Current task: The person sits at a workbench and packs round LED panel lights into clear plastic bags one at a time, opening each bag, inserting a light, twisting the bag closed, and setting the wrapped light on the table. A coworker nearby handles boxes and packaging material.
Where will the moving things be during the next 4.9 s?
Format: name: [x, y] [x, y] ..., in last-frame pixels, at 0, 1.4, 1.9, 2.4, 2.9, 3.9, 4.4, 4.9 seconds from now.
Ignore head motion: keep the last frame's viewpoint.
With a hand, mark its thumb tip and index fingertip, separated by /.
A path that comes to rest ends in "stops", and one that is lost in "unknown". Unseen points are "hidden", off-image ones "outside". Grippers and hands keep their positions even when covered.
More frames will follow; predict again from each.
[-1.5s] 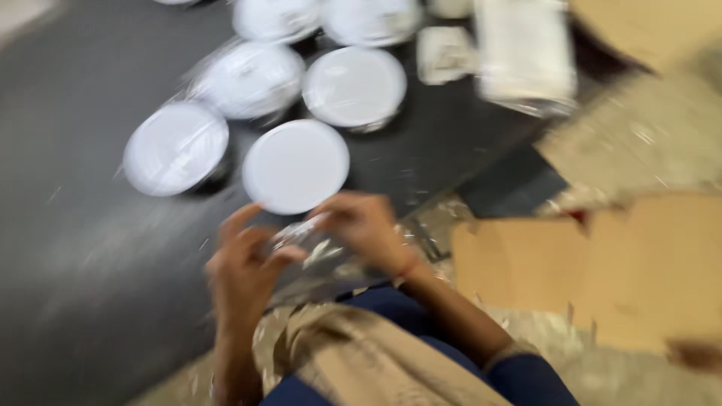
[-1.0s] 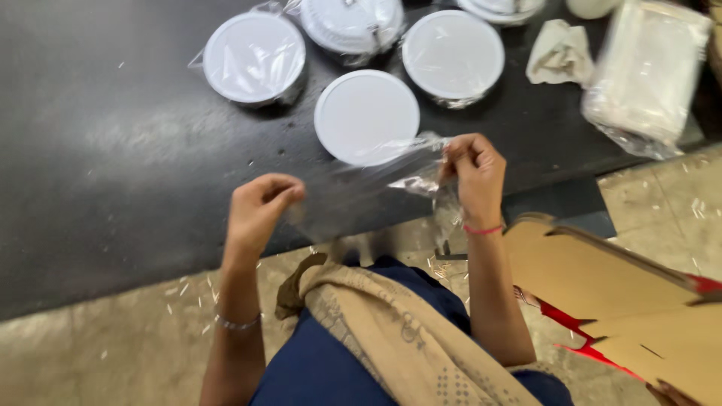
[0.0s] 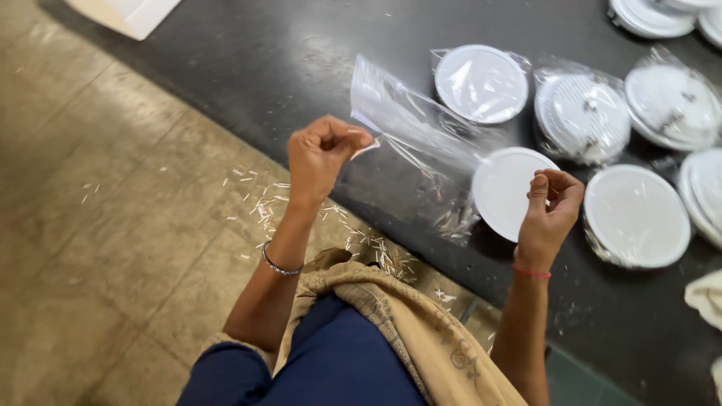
clear plastic bag: [423, 141] [319, 133] [323, 107] [329, 95] [326, 124] [341, 144] [361, 146] [358, 142]
round white LED panel light: [513, 192] [513, 192] [513, 192] [513, 192] [513, 192] [474, 197] [425, 213] [410, 200]
left hand: [362, 137]/[360, 136] [360, 114]/[357, 107] [353, 166]/[367, 170] [315, 82]/[339, 63] [330, 109]/[352, 98] [388, 151]/[415, 126] [417, 198]/[445, 169] [414, 180]/[440, 158]
right hand: [540, 177]/[542, 177] [400, 157]/[398, 150] [342, 158]/[374, 121] [301, 145]/[300, 99] [441, 209]/[459, 183] [531, 231]/[522, 219] [475, 233]/[463, 224] [459, 213]/[448, 205]

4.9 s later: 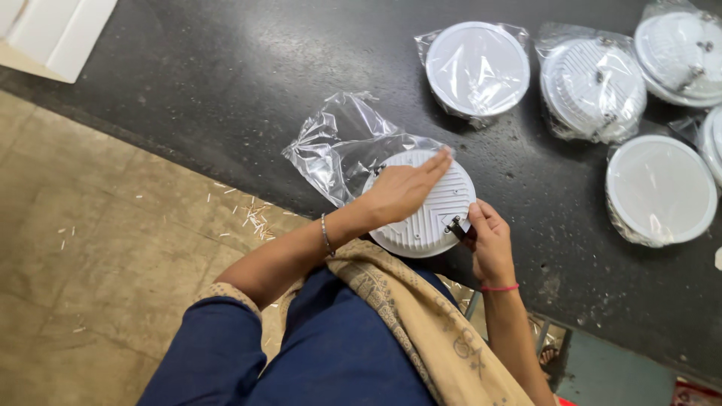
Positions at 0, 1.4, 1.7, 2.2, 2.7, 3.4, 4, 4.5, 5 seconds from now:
clear plastic bag: [355, 152] [393, 154] [384, 145] [385, 138] [405, 151] [405, 199] [414, 210] [412, 213] [401, 213]
round white LED panel light: [421, 203] [397, 155] [384, 142] [385, 134] [394, 157] [399, 209] [409, 219] [407, 219] [397, 217]
left hand: [424, 184]/[448, 155] [434, 220]/[483, 191] [375, 195]/[400, 149] [372, 155]/[394, 139] [373, 161]/[380, 131] [397, 171]/[401, 157] [409, 202]/[410, 175] [419, 186]/[411, 162] [400, 182]/[412, 186]
right hand: [475, 209]/[461, 202] [444, 182]/[441, 167] [424, 175]/[427, 153] [400, 205]/[415, 169] [562, 149]/[559, 152] [424, 196]/[416, 167] [429, 181]/[423, 148] [428, 182]/[423, 165] [427, 186]/[427, 177]

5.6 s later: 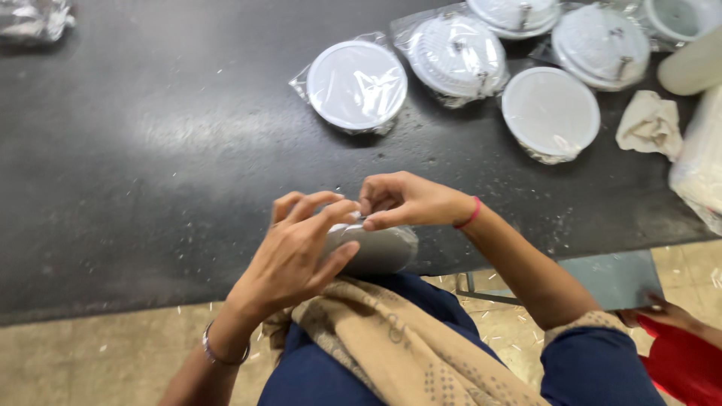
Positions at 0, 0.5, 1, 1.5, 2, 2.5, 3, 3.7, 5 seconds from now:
clear plastic bag: [372, 245] [358, 74] [355, 77] [351, 80] [364, 112] [451, 175] [454, 173] [575, 125] hidden
round white LED panel light: [372, 248] [360, 77] [357, 78] [352, 81] [364, 116] [451, 178] [454, 175] [577, 125] hidden
bagged round LED panel light: [357, 85] [357, 85] [357, 85] [347, 113] [370, 146] [484, 212] [501, 206] hidden hidden
bagged round LED panel light: [551, 112] [551, 112] [551, 112] [551, 112] [551, 112] [551, 112] [546, 114] [720, 154] hidden
left hand: [351, 249]/[352, 216] [243, 236]/[210, 188] [249, 232]/[226, 195] [284, 206]/[272, 174] [311, 174]/[299, 153] [417, 193]/[397, 163] [421, 187]/[398, 161] [550, 140]/[517, 119] [166, 192]/[160, 192]
right hand: [365, 227]/[361, 215] [364, 127]/[369, 114] [362, 113]/[372, 98] [374, 83]/[392, 74] [390, 123]/[402, 94] [510, 164]/[508, 169] [577, 130]/[577, 136] outside [324, 151]/[315, 141]

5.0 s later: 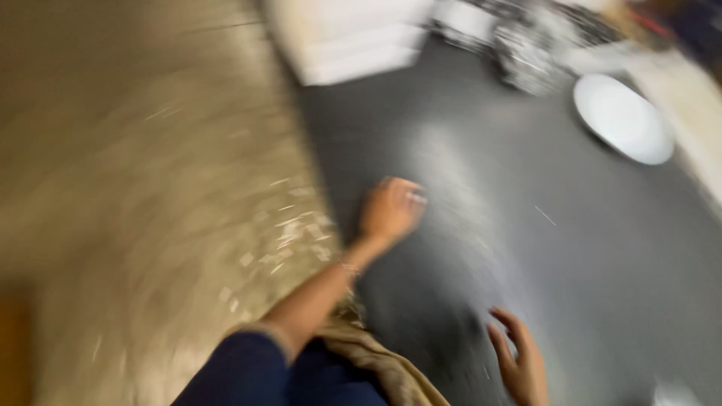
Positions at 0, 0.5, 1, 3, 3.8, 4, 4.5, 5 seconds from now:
left hand: [416, 199]/[414, 193] [436, 186]/[435, 183] [424, 192]/[424, 192] [406, 208]/[409, 182] [486, 284]/[481, 261] stops

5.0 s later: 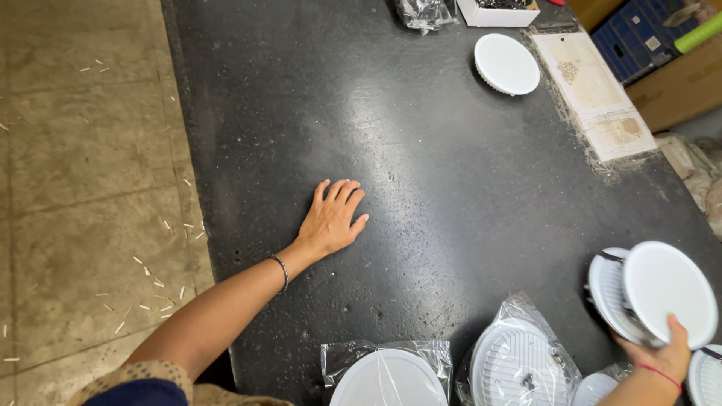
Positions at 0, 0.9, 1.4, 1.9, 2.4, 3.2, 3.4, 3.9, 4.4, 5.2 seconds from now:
round white LED panel light: [670, 294] [380, 232] [365, 268] [379, 257] [349, 265] [338, 244] [336, 240] [335, 257] [346, 245] [345, 247]
round white LED panel light: [611, 293] [366, 282] [329, 303] hidden hidden [339, 299] [419, 213] stops
round white LED panel light: [507, 64] [507, 64] [507, 64] [507, 64] [482, 92] [333, 145] stops
round white LED panel light: [706, 378] [706, 378] [706, 378] [706, 378] [706, 378] [706, 378] [706, 378] [706, 378] outside [581, 267]
left hand: [366, 219]/[361, 193] [323, 159]/[348, 160] [340, 205]/[369, 205] [349, 238]/[379, 225] [334, 232]/[364, 217] [300, 179]/[336, 185] [264, 199]/[299, 188] [273, 248]/[290, 216] [284, 237]/[291, 213] [283, 240]/[293, 218]
right hand: [673, 308]/[665, 303] [407, 240]/[405, 222] [417, 237]/[427, 223] [479, 98]/[491, 72] [453, 108]/[458, 114] [406, 291]/[418, 272] outside/[516, 393] outside [712, 347]/[699, 334] [583, 265]/[579, 249]

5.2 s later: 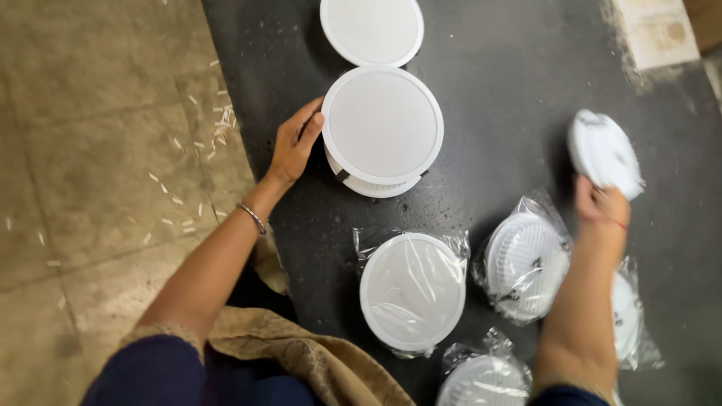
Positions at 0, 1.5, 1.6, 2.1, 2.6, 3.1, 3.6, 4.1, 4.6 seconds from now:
round white LED panel light: [381, 124] [475, 26] outside outside hidden hidden hidden hidden hidden
round white LED panel light: [606, 156] [374, 134] [374, 134] [374, 134] [372, 127] [374, 181] stops
left hand: [321, 115]/[326, 100] [427, 9]/[424, 5] outside [401, 1]/outside [347, 93]/[357, 68] [356, 145]/[362, 113] outside outside outside
right hand: [605, 160]/[603, 146] [408, 291]/[406, 283] [382, 298]/[381, 289] [317, 252]/[323, 247] outside outside outside outside outside

